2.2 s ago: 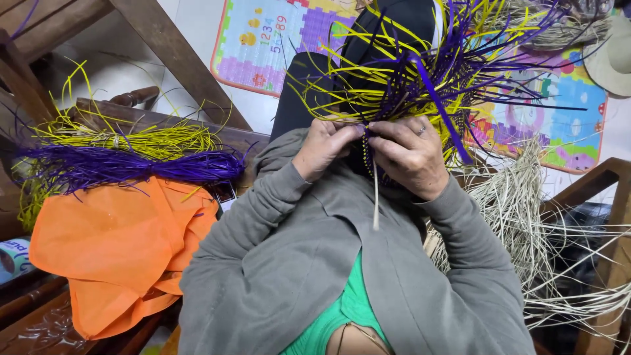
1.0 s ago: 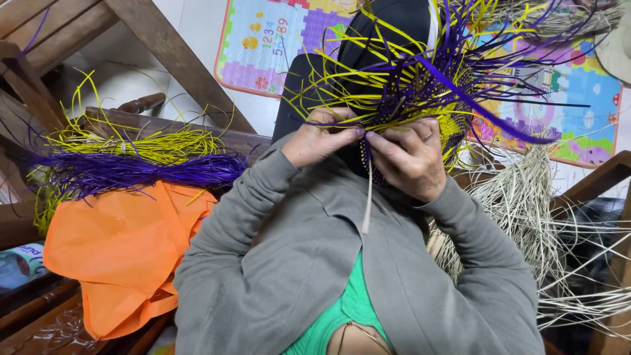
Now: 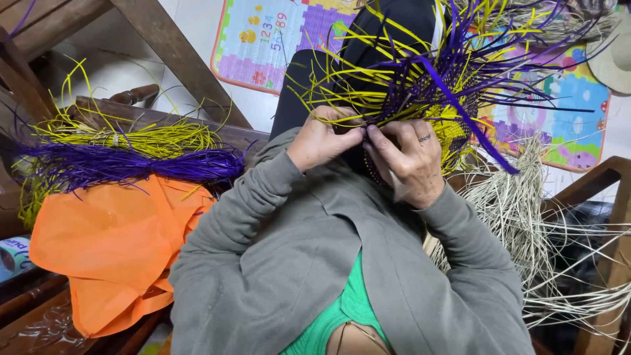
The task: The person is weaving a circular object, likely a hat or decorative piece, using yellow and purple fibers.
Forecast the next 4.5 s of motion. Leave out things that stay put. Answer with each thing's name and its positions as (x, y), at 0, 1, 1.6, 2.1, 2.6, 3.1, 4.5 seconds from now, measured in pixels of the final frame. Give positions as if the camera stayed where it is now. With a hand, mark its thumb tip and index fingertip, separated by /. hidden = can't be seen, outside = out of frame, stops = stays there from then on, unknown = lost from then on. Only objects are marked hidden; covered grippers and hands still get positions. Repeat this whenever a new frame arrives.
left hand: (363, 133)/(364, 133) (364, 132)/(364, 129) (363, 131)/(363, 132) (363, 130)/(361, 127) (363, 129)/(364, 124) (360, 132)/(362, 124) (366, 127)/(366, 120)
right hand: (368, 140)/(369, 128) (388, 116)/(394, 121) (399, 131)/(392, 127) (367, 115)/(368, 119) (374, 128)/(374, 121) (370, 127)/(369, 124) (371, 121)/(372, 118)

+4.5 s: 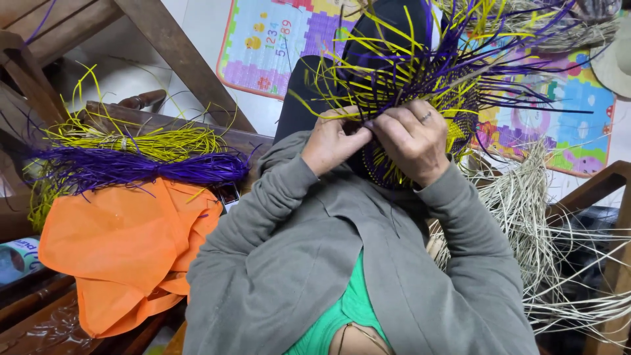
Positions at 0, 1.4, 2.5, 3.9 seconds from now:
purple and yellow woven disc: (422, 112) (426, 112) (421, 121) (453, 137)
left hand: (370, 129)/(370, 122) (376, 131)/(375, 128) (378, 131)/(377, 122) (391, 150)/(389, 149)
right hand: (375, 123)/(376, 120) (372, 121)/(378, 120) (489, 234)/(500, 236) outside

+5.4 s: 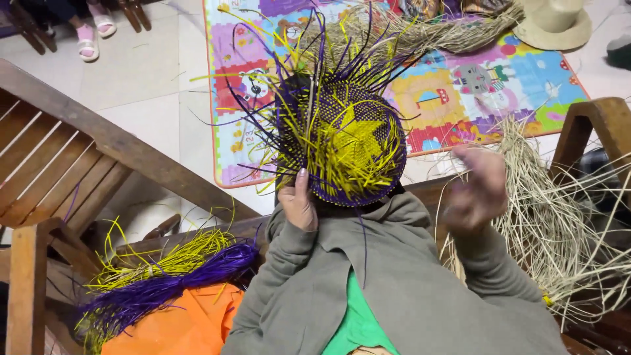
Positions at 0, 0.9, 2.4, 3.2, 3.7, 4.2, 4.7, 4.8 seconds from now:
purple and yellow woven disc: (353, 145) (434, 108) (410, 123) (412, 123) (415, 123) (417, 122) (411, 120) (406, 120)
left hand: (304, 168)/(310, 177) (373, 204)/(376, 198) (378, 203)/(381, 200) (379, 203)/(380, 200) (379, 203)/(381, 200) (379, 203)/(382, 200) (388, 204)/(392, 192) (396, 201)/(402, 179)
right hand: (453, 178)/(452, 166) (470, 124)/(488, 113) (451, 132)/(462, 120) (453, 132)/(464, 121) (457, 133)/(470, 121) (458, 134)/(470, 121) (453, 130)/(462, 118) (445, 133)/(452, 118)

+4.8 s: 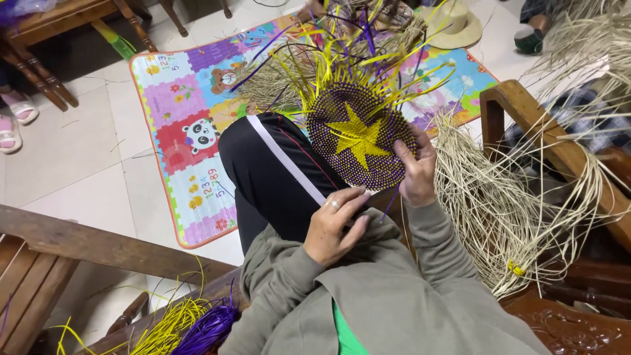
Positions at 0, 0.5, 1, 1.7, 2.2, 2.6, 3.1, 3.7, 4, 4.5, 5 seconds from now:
purple and yellow woven disc: (361, 136) (302, 163) (265, 176) (266, 179) (272, 182) (266, 183) (280, 180) (268, 175) stops
left hand: (367, 216)/(368, 194) (255, 178)/(226, 140) (266, 279)/(273, 246) (258, 213)/(254, 212) (259, 215)/(258, 213) (255, 218)/(252, 210) (256, 218)/(253, 213) (257, 210)/(254, 212) (259, 212)/(252, 212) (259, 216)/(252, 212) (250, 212)/(248, 213)
right hand: (398, 142)/(401, 127) (314, 195)/(311, 182) (267, 221)/(253, 211) (258, 245)/(254, 244) (259, 175)/(282, 177) (267, 235)/(258, 234) (299, 153)/(319, 140) (249, 204)/(241, 205) (249, 208)/(238, 205) (248, 211)/(237, 206) (253, 211)/(251, 209)

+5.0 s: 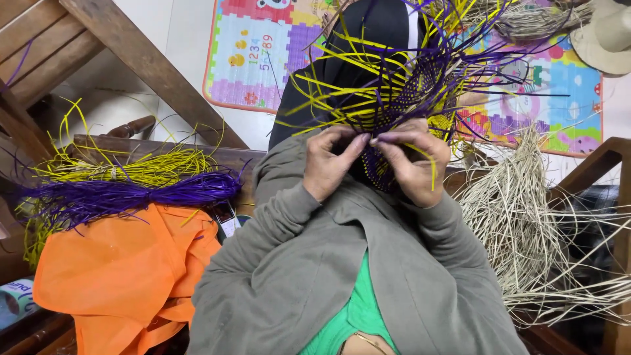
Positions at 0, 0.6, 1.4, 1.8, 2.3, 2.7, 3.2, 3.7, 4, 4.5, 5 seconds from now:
left hand: (364, 138)/(358, 137) (353, 144)/(354, 147) (352, 149)/(356, 148) (358, 145)/(360, 146) (357, 141)/(359, 141) (356, 140)/(357, 148) (360, 145)/(361, 149) (356, 141)/(355, 143) (361, 141)/(361, 139) (353, 143)/(354, 142) (352, 143)/(352, 140)
right hand: (378, 142)/(380, 139) (365, 150)/(373, 144) (357, 129)/(354, 131) (363, 139)/(361, 140) (366, 155)/(365, 155) (370, 154)/(363, 146) (372, 153)/(365, 144) (370, 154)/(364, 145) (371, 157)/(366, 143) (370, 149)/(371, 134) (362, 149)/(358, 144)

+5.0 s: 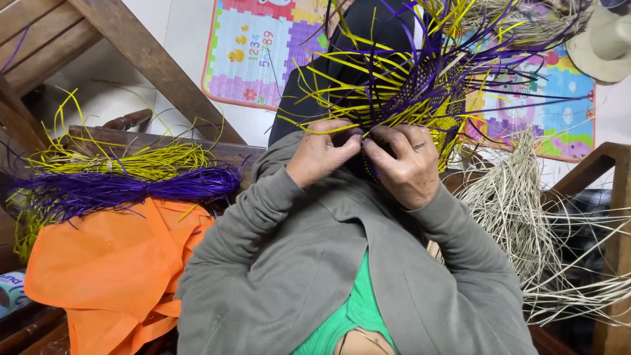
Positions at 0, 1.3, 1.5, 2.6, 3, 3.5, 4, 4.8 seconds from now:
right hand: (368, 147)/(364, 142) (392, 147)/(396, 131) (377, 158)/(378, 139) (371, 128)/(369, 123) (378, 143)/(373, 137) (375, 127)/(372, 123) (380, 135)/(374, 132) (373, 135)/(367, 127)

